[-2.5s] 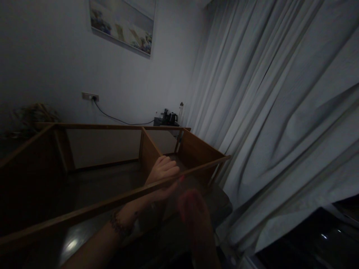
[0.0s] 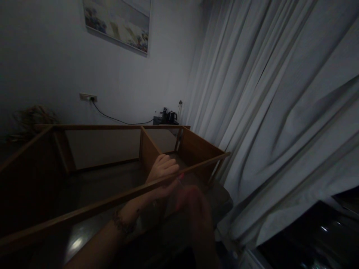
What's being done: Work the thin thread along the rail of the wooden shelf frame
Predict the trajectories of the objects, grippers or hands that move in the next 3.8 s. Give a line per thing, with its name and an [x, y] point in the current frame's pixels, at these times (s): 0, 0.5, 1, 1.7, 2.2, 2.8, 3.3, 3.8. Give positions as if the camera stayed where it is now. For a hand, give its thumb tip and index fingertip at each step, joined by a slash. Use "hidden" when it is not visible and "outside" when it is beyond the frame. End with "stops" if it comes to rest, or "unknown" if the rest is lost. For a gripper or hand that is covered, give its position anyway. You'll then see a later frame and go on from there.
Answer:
right hand: [192, 190]/[179, 202] [187, 193]/[176, 201] [185, 194]/[182, 205] [188, 192]/[187, 205] [190, 193]/[180, 187] [186, 192]/[184, 185] [193, 188]/[184, 207] [194, 190]/[189, 195]

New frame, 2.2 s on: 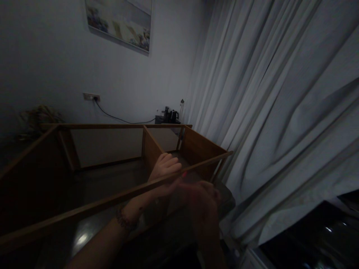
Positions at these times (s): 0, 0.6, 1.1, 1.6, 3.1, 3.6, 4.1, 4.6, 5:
right hand: [193, 191]/[182, 185] [188, 191]/[187, 183] [195, 187]/[187, 205] [196, 189]/[191, 193] [189, 188]/[190, 197] [190, 187]/[188, 189] [188, 191]/[184, 183] [193, 182]/[184, 188] [187, 198]/[178, 190]

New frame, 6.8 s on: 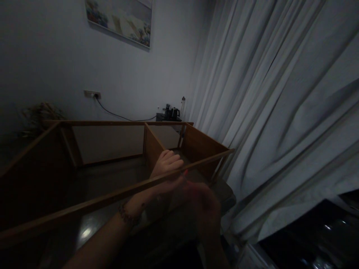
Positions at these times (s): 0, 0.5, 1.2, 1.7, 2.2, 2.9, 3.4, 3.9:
right hand: [191, 191]/[188, 187] [204, 186]/[192, 188] [201, 182]/[190, 187] [191, 190]/[185, 186] [197, 184]/[188, 185] [195, 190]/[191, 186] [195, 193]/[186, 188] [192, 197]/[184, 187]

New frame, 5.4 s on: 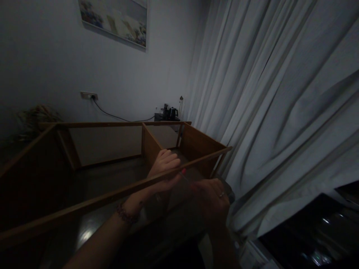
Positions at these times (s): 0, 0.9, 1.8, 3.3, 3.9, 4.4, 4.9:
right hand: [194, 185]/[194, 189] [190, 197]/[187, 186] [193, 187]/[192, 189] [195, 182]/[192, 173] [188, 179]/[180, 196] [186, 197]/[184, 181] [195, 177]/[186, 178]

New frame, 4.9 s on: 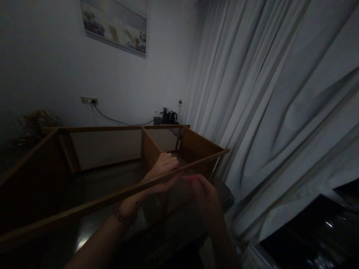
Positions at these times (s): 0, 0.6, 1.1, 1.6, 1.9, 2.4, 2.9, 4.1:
left hand: [181, 173]/[175, 176] [179, 172]/[181, 169] [179, 172]/[179, 166] [179, 172]/[179, 168] stops
right hand: [193, 179]/[185, 181] [191, 187]/[190, 177] [187, 183]/[184, 175] [187, 187]/[184, 178] [192, 180]/[188, 169] [187, 185]/[189, 193] [189, 183]/[182, 201] [188, 180]/[187, 205]

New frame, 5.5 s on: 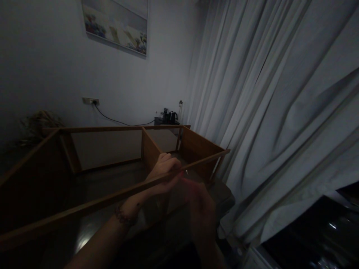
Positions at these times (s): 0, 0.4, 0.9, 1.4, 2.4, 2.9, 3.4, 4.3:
right hand: [191, 187]/[182, 181] [186, 183]/[191, 169] [184, 182]/[180, 169] [185, 183]/[184, 180] [191, 183]/[186, 177] [188, 184]/[189, 198] [189, 183]/[186, 183] [183, 191]/[184, 184]

